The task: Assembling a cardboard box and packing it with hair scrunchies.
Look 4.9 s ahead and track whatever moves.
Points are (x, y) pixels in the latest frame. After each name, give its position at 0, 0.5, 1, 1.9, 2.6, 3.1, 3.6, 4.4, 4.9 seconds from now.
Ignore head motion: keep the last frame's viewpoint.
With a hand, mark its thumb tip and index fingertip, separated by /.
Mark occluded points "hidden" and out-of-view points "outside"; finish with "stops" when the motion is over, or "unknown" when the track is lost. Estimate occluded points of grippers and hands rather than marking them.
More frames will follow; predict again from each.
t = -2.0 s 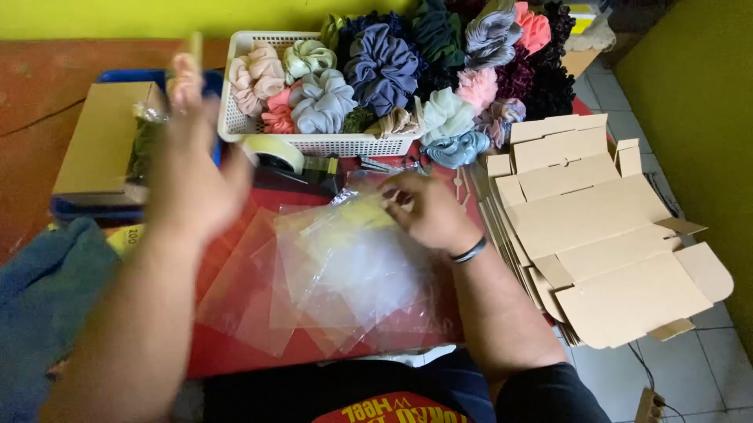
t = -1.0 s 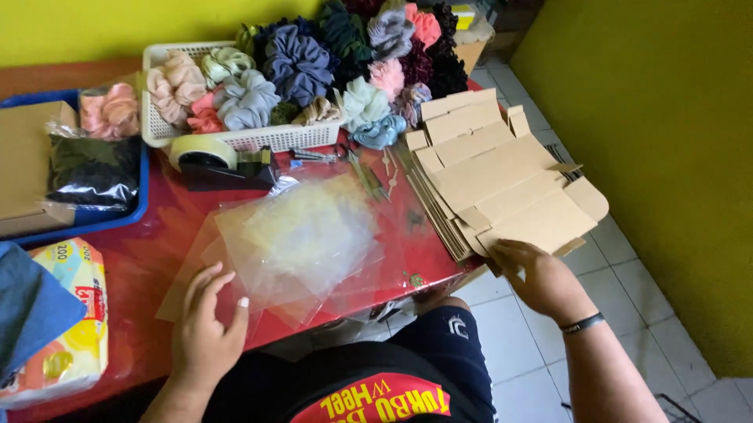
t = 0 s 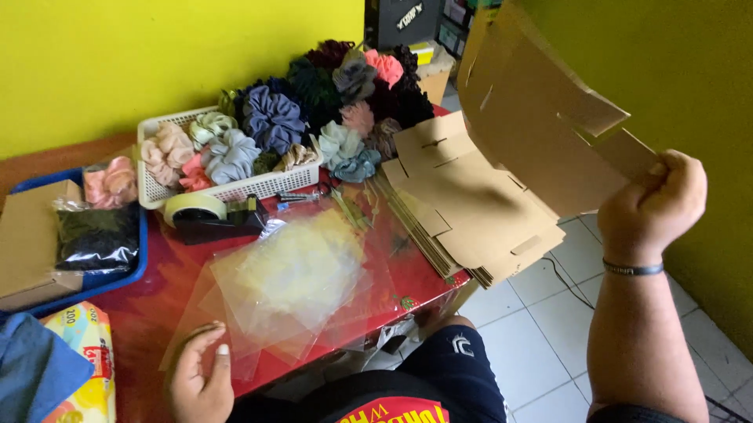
flat die-cut cardboard box: (539, 118) (248, 344) (278, 325) (289, 317) (290, 320) (291, 325) (300, 315) stops
left hand: (220, 344)/(222, 330) (193, 337)/(243, 301) (145, 365)/(161, 331) (283, 305)/(265, 276) (290, 314)/(270, 280) (296, 314)/(276, 281) (296, 275)/(278, 247) (283, 308)/(256, 273) (284, 318)/(261, 274)
right hand: (662, 173)/(656, 161) outside/(365, 406) (381, 333)/(387, 306) (361, 321)/(362, 271) (304, 305)/(309, 259) (286, 280)/(294, 240) (318, 244)/(322, 202) (327, 257)/(335, 216) (354, 277)/(356, 232)

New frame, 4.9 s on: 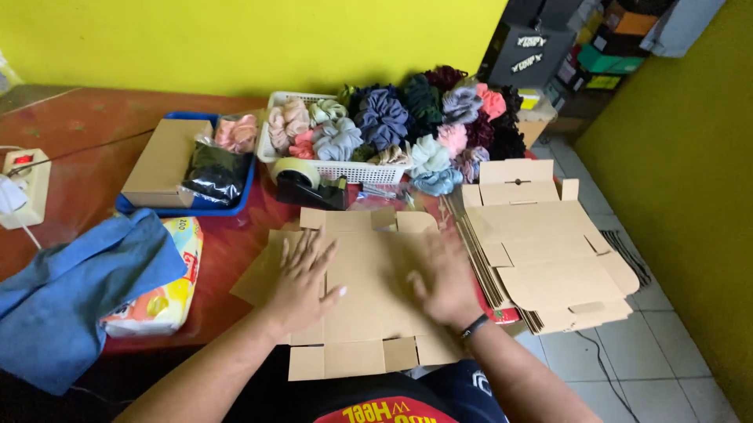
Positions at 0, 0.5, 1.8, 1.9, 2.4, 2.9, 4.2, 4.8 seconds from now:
flat die-cut cardboard box: (359, 290) (356, 292) (354, 289) (355, 289) (372, 291) (381, 290) (383, 289) (367, 286)
left hand: (344, 289)/(337, 245) (336, 294)/(323, 255) (275, 271)/(262, 248) (265, 263)/(262, 247) (367, 309)/(372, 274) (370, 304)/(376, 267) (379, 350)/(395, 291) (284, 327)/(275, 290)
right hand: (412, 276)/(428, 236) (404, 288)/(415, 243) (396, 257)/(415, 227) (395, 258)/(413, 227) (398, 262)/(412, 228) (449, 372)/(438, 352) (427, 331)/(427, 320) (402, 368)/(390, 332)

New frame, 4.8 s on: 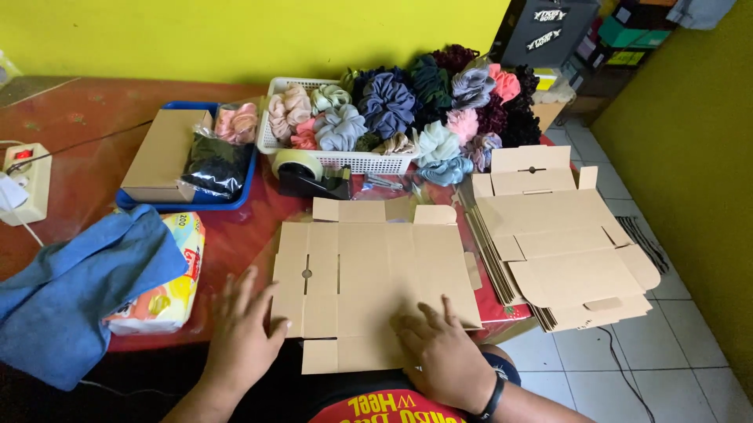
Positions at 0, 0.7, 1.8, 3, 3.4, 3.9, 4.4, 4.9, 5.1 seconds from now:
flat die-cut cardboard box: (371, 282) (365, 269) (360, 279) (367, 295) (368, 300) (367, 288) stops
left hand: (286, 323)/(277, 286) (341, 331)/(373, 303) (356, 347)/(368, 308) (334, 282)/(347, 251) (335, 286)/(348, 251) (333, 275)/(343, 246) (393, 297)/(405, 260) stops
right hand: (406, 366)/(394, 330) (407, 311)/(391, 289) (358, 209)/(363, 201) (368, 279)/(359, 242) (345, 291)/(342, 242) (455, 295)/(457, 256) (438, 307)/(449, 269) (427, 268)/(439, 233) (412, 279)/(417, 242)

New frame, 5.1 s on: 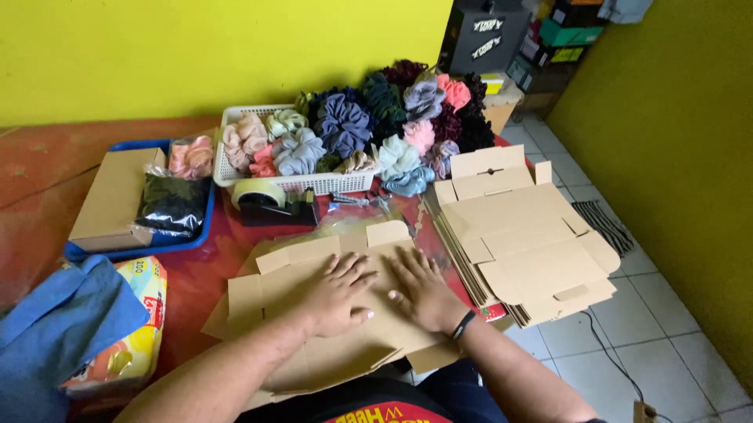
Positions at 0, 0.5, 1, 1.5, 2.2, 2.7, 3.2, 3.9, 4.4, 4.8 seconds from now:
flat die-cut cardboard box: (339, 311) (338, 314) (334, 320) (333, 315) (331, 313) (335, 316) (327, 317) (323, 316) stops
left hand: (371, 315)/(377, 277) (371, 315)/(376, 276) (370, 318)/(373, 278) (397, 293)/(396, 257) (401, 290)/(398, 253) (393, 288)/(402, 264) (236, 340)/(215, 316) (286, 392)/(280, 329) (316, 392)/(296, 325) (312, 390)/(293, 325)
right hand: (385, 295)/(388, 257) (395, 283)/(389, 255) (403, 245)/(398, 235) (405, 264)/(398, 248) (430, 328)/(443, 293) (437, 329)/(445, 297) (443, 339)/(436, 333) (357, 364)/(354, 299) (313, 291)/(307, 243) (312, 279)/(308, 242)

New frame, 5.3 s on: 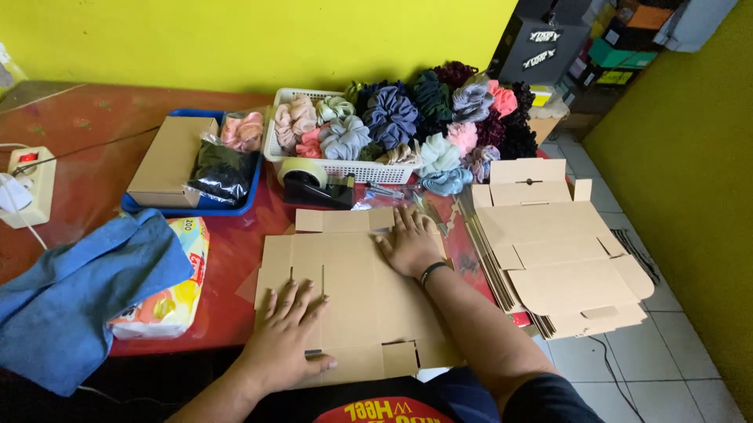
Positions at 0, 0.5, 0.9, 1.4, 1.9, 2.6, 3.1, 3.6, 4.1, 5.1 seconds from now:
flat die-cut cardboard box: (355, 291) (359, 292) (357, 293) (353, 296) (361, 296) (375, 293) (372, 292) (389, 277) (402, 279) (370, 299)
left hand: (336, 361)/(328, 296) (333, 352)/(327, 298) (283, 295)/(252, 261) (280, 293)/(262, 269) (284, 274)/(299, 266) (334, 296)/(320, 276) (312, 279)/(313, 277) (360, 256)/(373, 228) (324, 284)/(315, 251) (299, 242)/(297, 234)
right hand: (374, 233)/(396, 206) (412, 263)/(425, 229) (432, 270)/(444, 244) (442, 279)/(456, 252) (443, 285)/(444, 271) (450, 293)/(447, 268) (450, 296)/(452, 276) (408, 192)/(411, 153) (448, 193)/(446, 182) (410, 222)/(417, 221)

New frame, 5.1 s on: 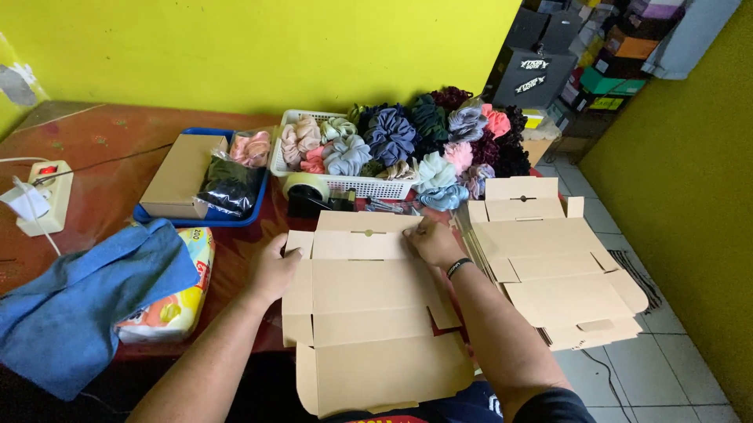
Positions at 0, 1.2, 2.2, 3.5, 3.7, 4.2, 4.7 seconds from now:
left hand: (300, 250)/(299, 243) (314, 306)/(315, 292) (297, 259)/(295, 226) (301, 245)/(311, 231) (303, 243)/(299, 224) (315, 247)/(317, 238) (310, 265)/(318, 252)
right hand: (408, 234)/(414, 233) (345, 400)/(313, 370) (387, 286)/(383, 259) (423, 251)/(418, 231) (414, 247)/(408, 237) (422, 235)/(420, 227) (427, 265)/(413, 234)

